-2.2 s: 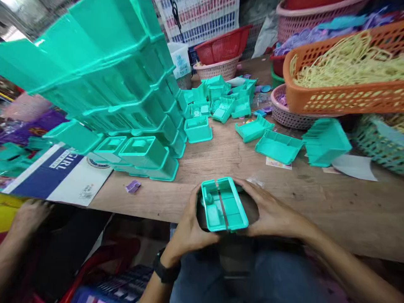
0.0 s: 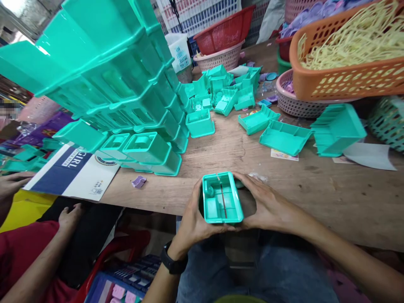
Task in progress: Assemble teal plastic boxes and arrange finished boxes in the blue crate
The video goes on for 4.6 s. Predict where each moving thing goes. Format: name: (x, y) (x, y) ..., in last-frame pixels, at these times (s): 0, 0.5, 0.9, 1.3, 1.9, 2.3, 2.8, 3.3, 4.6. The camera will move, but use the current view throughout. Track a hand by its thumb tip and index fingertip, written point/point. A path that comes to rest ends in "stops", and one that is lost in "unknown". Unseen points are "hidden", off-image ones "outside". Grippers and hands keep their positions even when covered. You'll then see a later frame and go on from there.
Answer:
teal plastic box shell: (222, 199) (217, 196) (214, 197) (215, 196) (230, 208) (235, 208) (236, 207) (237, 207) (241, 211)
left hand: (237, 231)/(206, 177) (244, 225)/(209, 185) (227, 212)/(202, 188) (230, 214)/(204, 190) (238, 236)/(216, 192) (244, 235)/(216, 197) (245, 229)/(220, 201) (241, 227)/(220, 200) (260, 238)/(219, 188)
right hand: (233, 224)/(228, 173) (228, 215)/(228, 176) (228, 212)/(228, 178) (232, 212)/(228, 178) (249, 183)/(235, 173) (248, 172)/(228, 181) (246, 172)/(228, 182) (245, 173)/(231, 181) (254, 185)/(230, 182)

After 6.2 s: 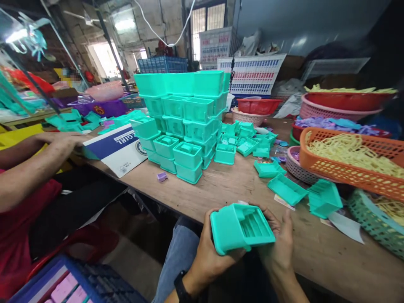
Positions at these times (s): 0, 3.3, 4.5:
left hand: (245, 255)/(220, 214) outside outside

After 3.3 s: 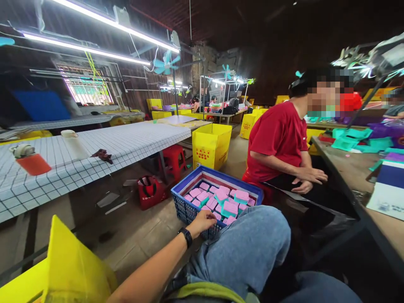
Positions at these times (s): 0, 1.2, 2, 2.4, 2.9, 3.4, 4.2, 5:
teal box with pink lid: hidden (214, 186) (218, 189) (206, 183) (208, 185) stops
teal box with pink lid: hidden (230, 205) (230, 205) (230, 205) (230, 205) (227, 202) (210, 180) (210, 179)
left hand: (220, 219)/(218, 220) (215, 205)/(214, 204) (217, 194)/(218, 192) (210, 191)/(212, 191) (207, 189)/(210, 190) (209, 190)/(210, 190) (209, 190)/(211, 191) (212, 192)/(213, 193)

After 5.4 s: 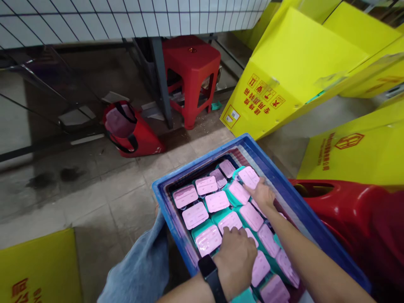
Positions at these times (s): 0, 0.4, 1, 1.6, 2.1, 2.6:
teal box with pink lid: (247, 178) (249, 183) (251, 180) (249, 187) stops
teal box with pink lid: (245, 297) (245, 297) (245, 297) (245, 297) (267, 260) (226, 167)
left hand: (247, 260)/(248, 250) (246, 262)/(248, 250) (245, 259)/(247, 253) (240, 241)/(241, 238) (241, 247)/(241, 240) (234, 243)/(240, 242)
right hand: (245, 185)/(259, 182) (249, 190)/(257, 189) (245, 189)/(247, 180) (260, 282)/(255, 262) (261, 265)/(267, 237) (228, 168)/(232, 160)

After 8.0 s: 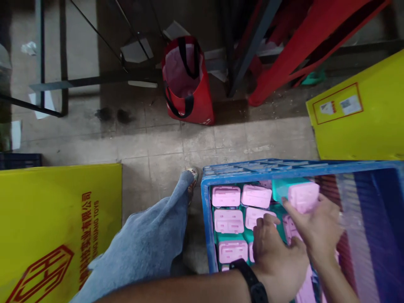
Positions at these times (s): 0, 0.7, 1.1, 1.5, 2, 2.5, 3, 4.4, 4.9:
left hand: (293, 245)/(280, 224) (302, 261)/(293, 245) (302, 266)/(296, 249) (302, 268)/(297, 252) (307, 277)/(299, 258) (311, 289)/(303, 268) (310, 292)/(303, 274) outside (251, 225)/(252, 204)

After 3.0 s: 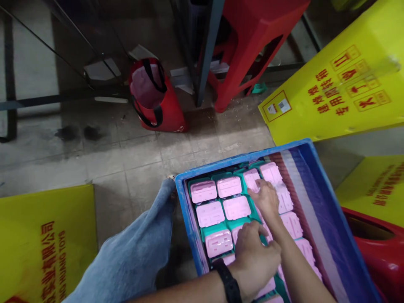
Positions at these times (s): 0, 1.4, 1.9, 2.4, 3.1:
left hand: (274, 249)/(268, 238) (287, 299)/(282, 283) (229, 212)/(227, 193) (222, 230)/(226, 212) (225, 263)/(250, 251)
right hand: (250, 189)/(254, 182) (269, 229)/(271, 217) unknown

